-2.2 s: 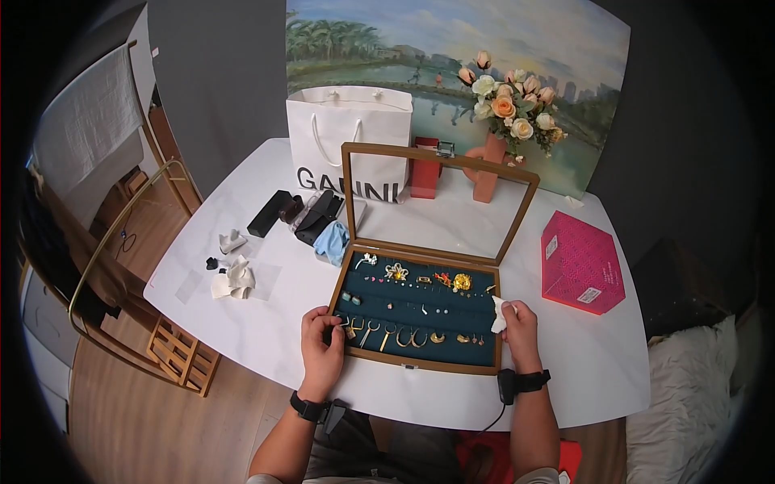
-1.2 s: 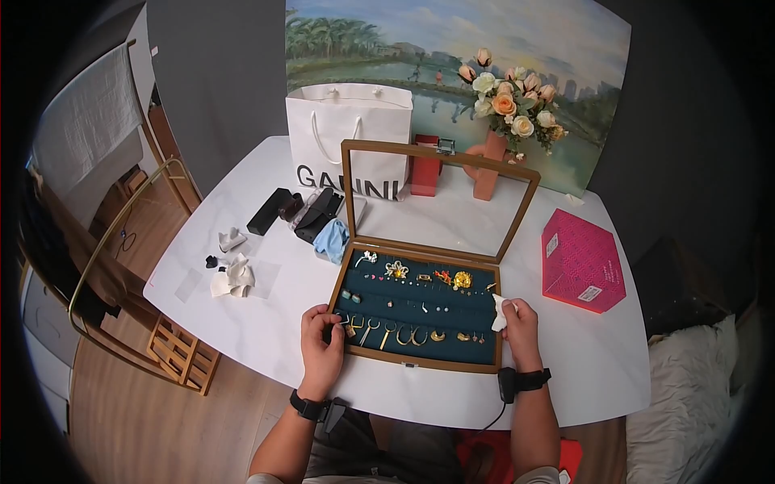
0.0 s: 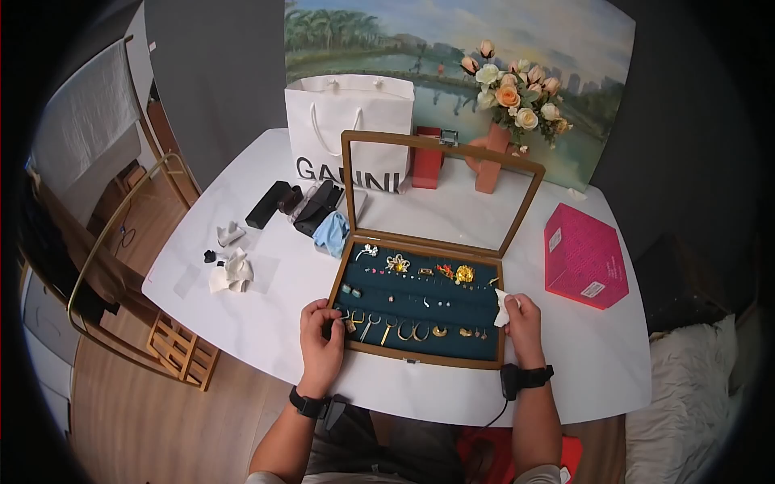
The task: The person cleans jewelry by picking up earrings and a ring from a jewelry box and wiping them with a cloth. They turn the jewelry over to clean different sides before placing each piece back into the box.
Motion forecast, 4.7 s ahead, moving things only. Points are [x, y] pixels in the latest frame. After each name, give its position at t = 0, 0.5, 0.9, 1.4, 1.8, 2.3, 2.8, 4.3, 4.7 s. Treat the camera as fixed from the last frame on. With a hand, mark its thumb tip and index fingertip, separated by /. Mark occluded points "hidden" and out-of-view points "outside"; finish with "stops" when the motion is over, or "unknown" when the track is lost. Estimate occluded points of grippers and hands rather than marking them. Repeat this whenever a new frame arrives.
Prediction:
left hand: [338, 322]/[339, 317] [339, 322]/[340, 317] [337, 320]/[339, 315] [338, 320]/[339, 316] [339, 321]/[340, 317] [337, 325]/[333, 312] [341, 315]/[333, 300] [356, 312]/[358, 283] [354, 311]/[358, 285]

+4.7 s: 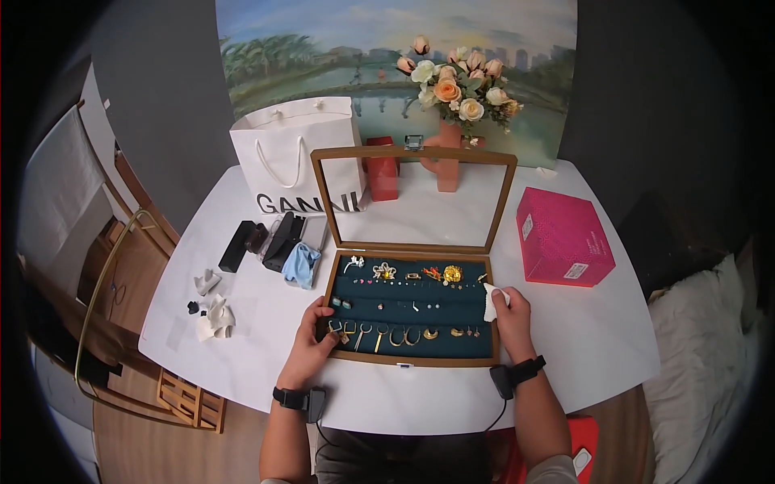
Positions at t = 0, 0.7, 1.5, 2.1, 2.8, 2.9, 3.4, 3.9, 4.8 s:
white cleaning cloth: [490, 301] [490, 302] [490, 302] [496, 307] [494, 308] [493, 309] [495, 312] [495, 336] [483, 341]
right hand: [496, 291]/[494, 298] [496, 295]/[493, 300] [497, 296]/[495, 298] [500, 305]/[498, 302] [499, 306]/[498, 304] [499, 306]/[498, 304] [495, 319]/[500, 309] [498, 345]/[501, 336] [477, 369]/[495, 327]

